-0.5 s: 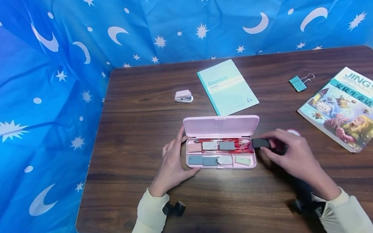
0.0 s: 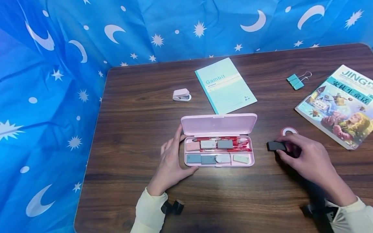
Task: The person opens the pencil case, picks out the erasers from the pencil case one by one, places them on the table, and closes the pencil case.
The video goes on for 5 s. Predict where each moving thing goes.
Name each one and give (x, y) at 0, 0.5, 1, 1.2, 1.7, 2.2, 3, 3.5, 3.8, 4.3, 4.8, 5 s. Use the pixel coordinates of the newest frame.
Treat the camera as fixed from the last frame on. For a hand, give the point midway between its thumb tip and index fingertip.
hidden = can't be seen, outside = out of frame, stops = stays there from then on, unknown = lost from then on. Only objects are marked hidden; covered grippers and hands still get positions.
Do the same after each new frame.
gray eraser: (225, 144) (225, 144) (225, 144) (225, 144) (260, 139) (261, 145) stops
white rectangular eraser: (208, 144) (208, 144) (208, 144) (208, 144) (208, 144) (208, 144) (208, 144) (209, 144) (225, 144) (282, 153) (280, 157) (280, 158)
right hand: (280, 147) (277, 145) (231, 145) (230, 145) (264, 140) (265, 145) (233, 145) (216, 145) (234, 145) (289, 155) (289, 159) (282, 157)

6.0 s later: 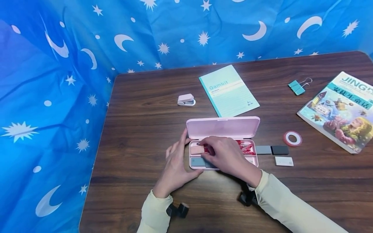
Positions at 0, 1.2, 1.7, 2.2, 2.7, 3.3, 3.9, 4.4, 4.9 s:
pink eraser: (198, 150) (261, 153) (267, 161) stops
pale green eraser: (245, 162) (245, 162) (245, 162) (245, 162) (245, 162) (243, 163) (285, 173) (287, 175) (288, 175)
right hand: (204, 149) (268, 154) (273, 162) (265, 161) (253, 163) (253, 164) (293, 168) (294, 170) (277, 163)

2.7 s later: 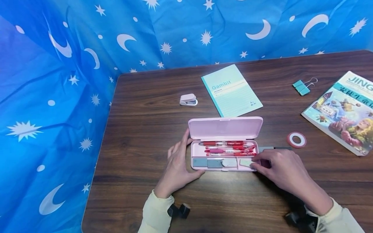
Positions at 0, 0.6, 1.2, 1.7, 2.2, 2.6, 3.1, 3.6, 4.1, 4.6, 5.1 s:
pale green eraser: (247, 162) (246, 164) (289, 175) (290, 177) stops
white rounded eraser: (229, 162) (229, 162) (229, 162) (229, 162) (229, 162) (229, 162) (229, 163) (228, 163) (234, 163) (273, 177) (273, 175)
right hand: (255, 164) (256, 165) (297, 170) (298, 172) (280, 165) (240, 165) (236, 163) (236, 166) (243, 161) (279, 173) (274, 168)

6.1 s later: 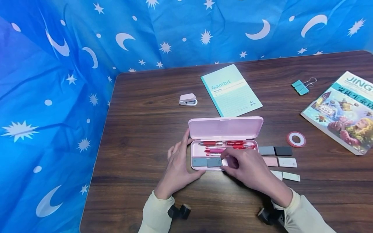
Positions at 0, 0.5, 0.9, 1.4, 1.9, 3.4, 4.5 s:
blue-gray eraser: (214, 162) (214, 161) (254, 162) (293, 188) stops
right hand: (224, 163) (224, 162) (263, 164) (304, 187) (304, 189) (212, 162) (210, 162)

